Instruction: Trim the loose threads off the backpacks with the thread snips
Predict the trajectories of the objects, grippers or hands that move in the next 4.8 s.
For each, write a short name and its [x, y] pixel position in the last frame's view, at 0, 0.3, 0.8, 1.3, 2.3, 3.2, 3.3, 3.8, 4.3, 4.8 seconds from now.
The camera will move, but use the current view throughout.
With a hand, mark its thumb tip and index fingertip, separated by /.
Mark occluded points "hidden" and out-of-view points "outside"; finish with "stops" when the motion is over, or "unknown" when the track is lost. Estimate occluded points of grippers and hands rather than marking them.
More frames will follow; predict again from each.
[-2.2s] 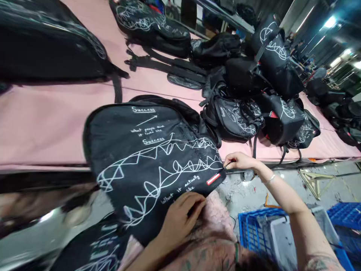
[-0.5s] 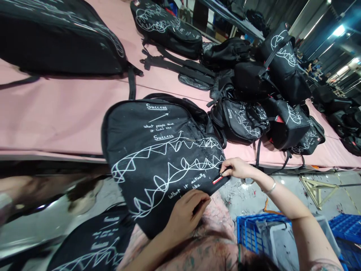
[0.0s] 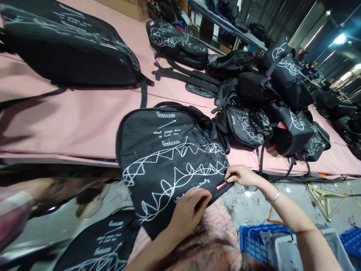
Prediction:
black backpack with white scribble print: [172, 166] [173, 169] [175, 164] [173, 164] [171, 163] [179, 173] [178, 175] [180, 174] [180, 178] [192, 178]
red and black thread snips: [228, 179] [233, 163] [210, 142] [210, 145] [219, 144] [231, 169] [231, 172] [231, 173] [229, 187] [245, 217]
left hand: [208, 199]/[210, 200] [195, 154]/[196, 154] [191, 133]/[188, 132] [189, 132]/[185, 131] [146, 124]/[148, 122] [151, 219]/[151, 220] [135, 216]/[121, 219] [131, 214]/[134, 209] [147, 153]/[151, 150] [199, 174]/[191, 179]
right hand: [227, 181]/[225, 180] [224, 159]/[223, 157] [198, 131]/[199, 130] [196, 137]/[196, 136] [215, 130]/[216, 132] [223, 169]/[227, 173] [223, 173]/[226, 178] [223, 174]/[227, 178] [220, 186]/[227, 192] [235, 215]/[242, 223]

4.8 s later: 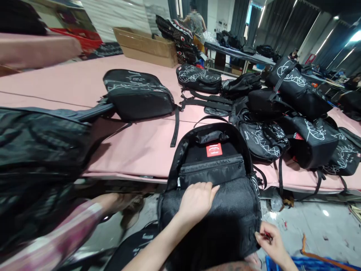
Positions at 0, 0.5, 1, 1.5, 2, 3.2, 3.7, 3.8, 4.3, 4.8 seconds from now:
black backpack with white scribble print: [212, 192] [214, 193] [207, 177] [213, 178] [210, 180] [210, 185] [208, 182] [208, 182] [208, 183] [212, 189]
red and black thread snips: [267, 237] [283, 178] [244, 181] [266, 173] [259, 165] [273, 176] [256, 173] [256, 173] [253, 172] [270, 174]
left hand: [217, 188]/[210, 193] [222, 209]/[214, 218] [214, 189]/[215, 181] [228, 159]/[228, 160] [227, 163]/[226, 163] [230, 168]/[230, 169] [231, 170]/[230, 172] [231, 170]/[231, 172] [232, 173]/[230, 174] [234, 177]/[232, 171]
right hand: [255, 234]/[264, 243] [274, 171]/[270, 166] [247, 173]/[237, 160] [251, 172]/[249, 165] [257, 167]/[258, 160] [265, 172]/[262, 168] [257, 177]/[255, 168] [257, 176]/[254, 170] [257, 175]/[254, 174] [265, 173]/[261, 171]

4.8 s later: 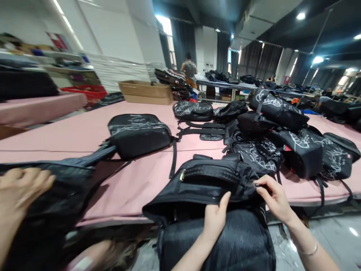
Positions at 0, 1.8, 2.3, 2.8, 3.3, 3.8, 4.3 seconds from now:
black backpack with white scribble print: [212, 211] hidden [217, 213] [218, 214] [217, 215] [214, 214] [203, 206]
red and black thread snips: [261, 186] [228, 177] [229, 177] [231, 176] [226, 178] [233, 173] [227, 215]
right hand: [256, 186]/[253, 184] [232, 178]/[234, 179] [233, 177]/[234, 177] [233, 176]/[235, 176] [229, 178]/[233, 180] [233, 176]/[233, 174] [232, 204]/[232, 205]

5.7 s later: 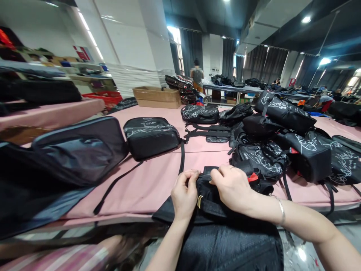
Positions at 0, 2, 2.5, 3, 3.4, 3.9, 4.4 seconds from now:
black backpack with white scribble print: [220, 222] [211, 199] [218, 196] [226, 195] [223, 198] [221, 202] [221, 205]
red and black thread snips: [213, 178] [263, 227] [269, 210] [208, 254] [214, 262] [214, 232] [209, 242]
left hand: [195, 174]/[197, 176] [187, 223]/[177, 217] unknown
right hand: [213, 179]/[214, 179] [261, 222]/[258, 230] [253, 214]/[255, 198] [213, 253]/[205, 249] [217, 260]/[207, 260] [204, 239]/[209, 246] [201, 242]/[205, 254]

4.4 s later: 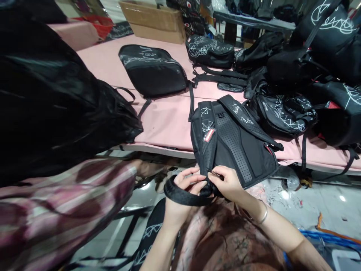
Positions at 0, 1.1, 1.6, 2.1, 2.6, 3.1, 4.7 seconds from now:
red and black thread snips: [218, 175] [218, 181] [217, 174] [207, 159] [213, 170] [207, 173] [233, 172]
left hand: [204, 182]/[203, 179] [195, 183]/[197, 188] [173, 189]/[188, 195] [206, 180]/[193, 171] [194, 180]/[194, 178] [198, 182]/[194, 181] unknown
right hand: [209, 174]/[213, 183] [220, 183]/[221, 184] [219, 175]/[218, 175] [205, 162]/[205, 161] [216, 172]/[213, 170] [210, 174]/[207, 174] [228, 175]/[227, 168]

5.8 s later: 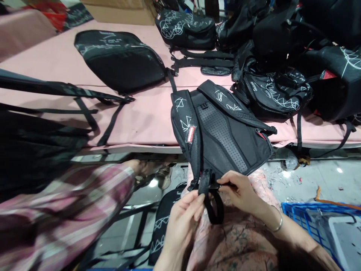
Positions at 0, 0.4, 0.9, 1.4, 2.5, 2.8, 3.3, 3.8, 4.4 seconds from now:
black backpack with white scribble print: [222, 134] [221, 135] [222, 135] [222, 135] [212, 145] [210, 143] [208, 144] [201, 146] [194, 149]
red and black thread snips: [225, 184] [227, 169] [222, 181] [218, 189] [207, 156] [208, 156] [204, 157] [198, 153] [193, 146]
left hand: [203, 198]/[205, 199] [210, 198]/[211, 193] [204, 194]/[203, 188] [194, 201]/[197, 204] [185, 160]/[189, 153] [183, 160]/[189, 152] [183, 161]/[189, 154] [177, 163]/[183, 155] [168, 165]/[178, 158]
right hand: [221, 186]/[218, 186] [214, 179]/[223, 182] [226, 184]/[221, 179] [226, 189]/[220, 187] [202, 157]/[206, 159] [202, 158]/[206, 159] [198, 157]/[201, 158] [194, 156]/[199, 155] [188, 152]/[194, 149]

